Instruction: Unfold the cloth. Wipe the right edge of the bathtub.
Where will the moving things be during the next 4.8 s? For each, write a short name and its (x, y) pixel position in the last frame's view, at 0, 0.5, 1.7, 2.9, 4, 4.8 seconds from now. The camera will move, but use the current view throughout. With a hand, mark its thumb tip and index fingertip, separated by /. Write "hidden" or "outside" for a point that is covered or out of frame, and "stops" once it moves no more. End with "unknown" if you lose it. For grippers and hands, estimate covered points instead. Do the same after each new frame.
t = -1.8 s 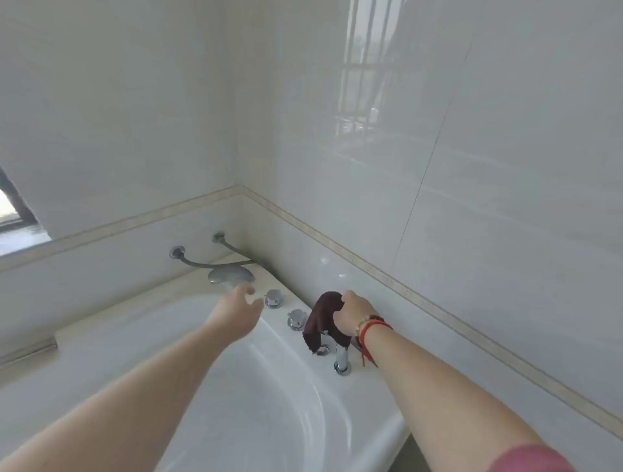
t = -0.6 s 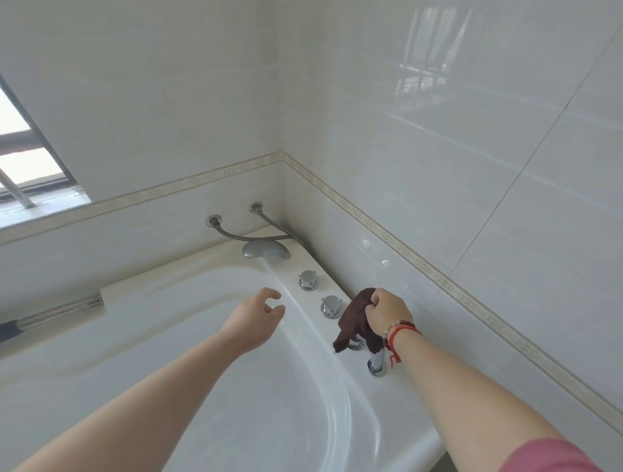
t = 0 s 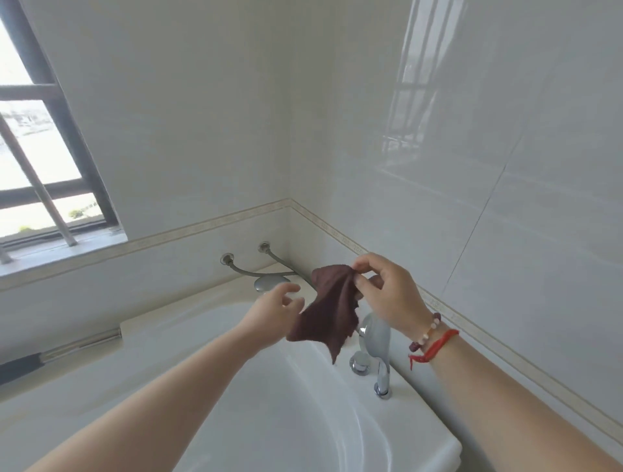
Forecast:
dark brown cloth: (330, 309) (306, 456) outside outside outside outside
left hand: (302, 293)/(302, 283) (268, 376)/(296, 376) outside outside outside outside
right hand: (353, 274)/(350, 274) (346, 352)/(334, 365) outside outside outside outside

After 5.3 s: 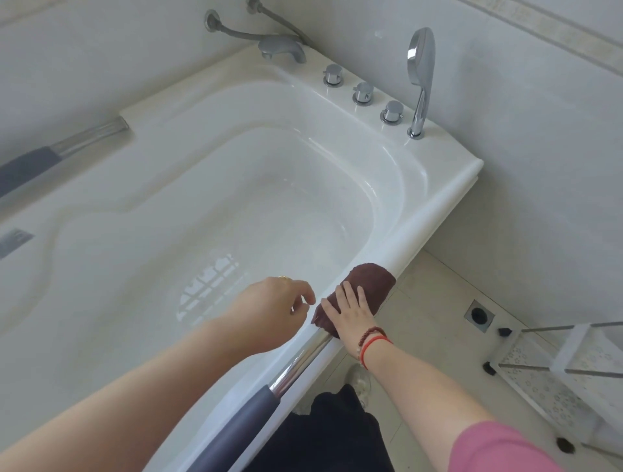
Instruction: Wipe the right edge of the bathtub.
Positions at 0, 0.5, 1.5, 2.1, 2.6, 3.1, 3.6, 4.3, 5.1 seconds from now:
dark brown cloth: (356, 296) (355, 294) (382, 263) (383, 264) (381, 269) (388, 260) (382, 272) (402, 244) (383, 263)
left hand: (307, 292)/(317, 294) (297, 299)/(309, 301) (355, 244)/(363, 247) (369, 228)/(375, 231) (362, 223)/(368, 226) (366, 215)/(373, 219) (377, 210)/(382, 211) (379, 206)/(384, 207) (355, 232)/(362, 232)
right hand: (349, 326)/(323, 291) (348, 324)/(328, 289) (367, 293)/(353, 261) (368, 295)/(353, 262) (376, 294)/(356, 260) (385, 286)/(363, 250) (380, 297)/(353, 263) (397, 272)/(378, 235) (381, 291)/(359, 258)

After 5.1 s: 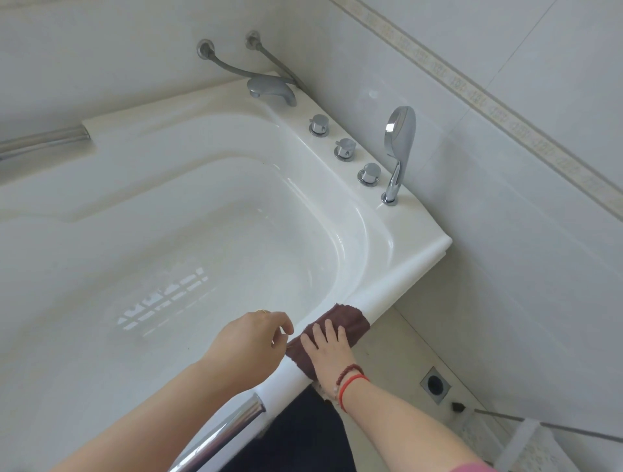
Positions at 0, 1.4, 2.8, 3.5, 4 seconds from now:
dark brown cloth: (329, 337) (382, 286) (399, 271) (389, 282) (369, 299)
left hand: (285, 319)/(297, 317) (368, 245)/(373, 246) (388, 239)/(390, 240) (376, 254)/(380, 255) (356, 260)/(362, 261)
right hand: (321, 369)/(304, 326) (374, 315)/(358, 277) (391, 298)/(376, 263) (381, 314)/(368, 267) (362, 330)/(346, 290)

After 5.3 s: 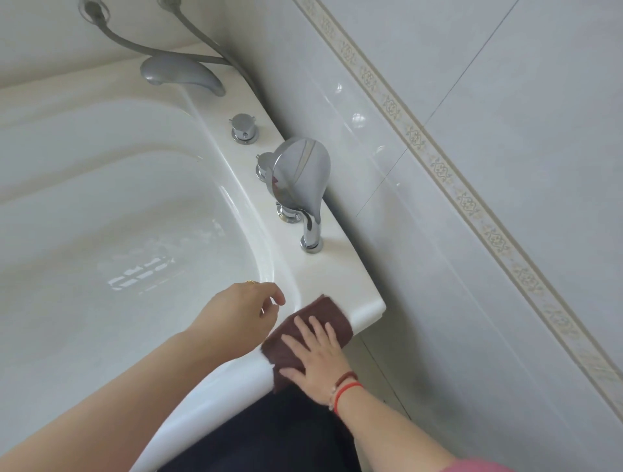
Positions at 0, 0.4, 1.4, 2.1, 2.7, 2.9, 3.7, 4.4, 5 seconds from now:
dark brown cloth: (306, 340) (343, 315) (318, 288) (292, 258) (295, 269) (307, 291) (317, 290) (296, 272) (298, 273)
left hand: (276, 295)/(287, 293) (279, 293)/(291, 292) (253, 284)/(267, 281) (226, 279)/(239, 275) (226, 271)/(239, 267) (233, 268)/(246, 264) (242, 258)/(254, 255) (174, 276)/(193, 270) (166, 238)/(186, 233)
right hand: (277, 360)/(282, 337) (310, 329)/(327, 309) (300, 307)/(295, 277) (265, 273)/(262, 246) (271, 281)/(265, 249) (297, 318)/(292, 285) (296, 313)/(300, 281) (286, 279)/(286, 244) (292, 303)/(283, 247)

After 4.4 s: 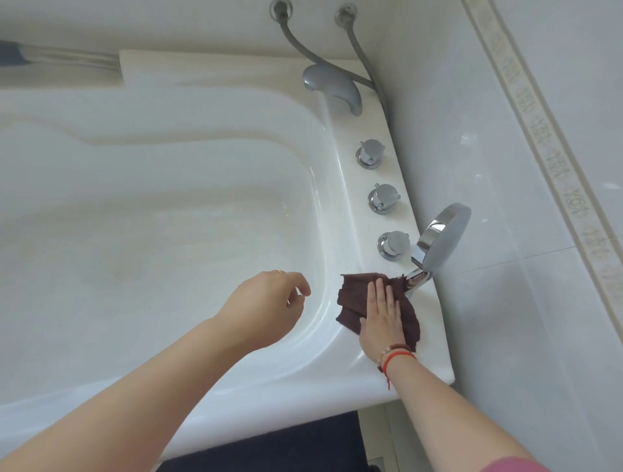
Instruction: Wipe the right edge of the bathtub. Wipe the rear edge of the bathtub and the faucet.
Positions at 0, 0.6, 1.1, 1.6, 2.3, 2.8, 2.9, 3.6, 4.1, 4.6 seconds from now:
dark brown cloth: (378, 309) (376, 310) (363, 242) (357, 220) (363, 241) (351, 188) (352, 200) (355, 212) (350, 187) (342, 161)
left hand: (300, 284)/(312, 283) (301, 244)/(315, 244) (323, 210)/(333, 213) (305, 200)/(316, 203) (302, 192)/(313, 197) (304, 174)/(314, 178) (305, 170)/(315, 174) (293, 162)/(302, 166) (288, 116)/(299, 120) (292, 60)/(303, 65)
right hand: (365, 312)/(377, 278) (360, 337)/(370, 279) (349, 264)/(355, 227) (340, 225)/(353, 193) (341, 254)/(356, 223) (332, 194)/(352, 165) (335, 209)/(351, 178) (331, 230)/(344, 198) (332, 209)/(342, 171) (323, 189)/(335, 155)

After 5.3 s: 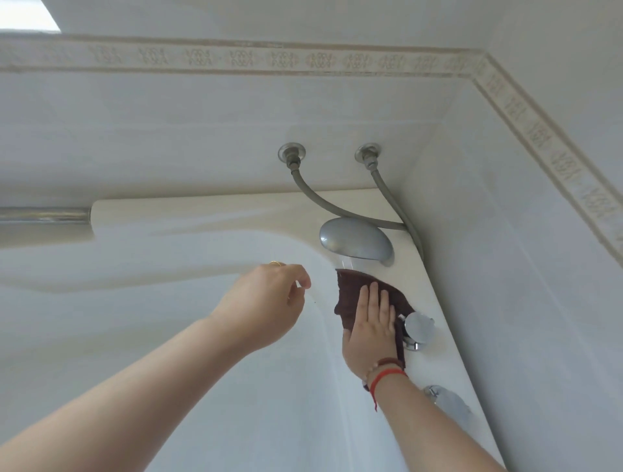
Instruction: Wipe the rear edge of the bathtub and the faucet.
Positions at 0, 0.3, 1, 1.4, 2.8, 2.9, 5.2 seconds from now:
dark brown cloth: (373, 312) (369, 293) (368, 296) (366, 295) (363, 291) (363, 290) hidden
left hand: (298, 276)/(311, 273) (306, 272)/(318, 270) (313, 254)/(325, 255) (311, 254)/(323, 254) (253, 231)/(273, 207) (262, 214)/(282, 198) unknown
right hand: (344, 351)/(363, 297) (349, 300)/(368, 259) (347, 303)/(363, 262) (350, 298)/(363, 257) (358, 290)/(355, 259) (357, 286)/(356, 266) unknown

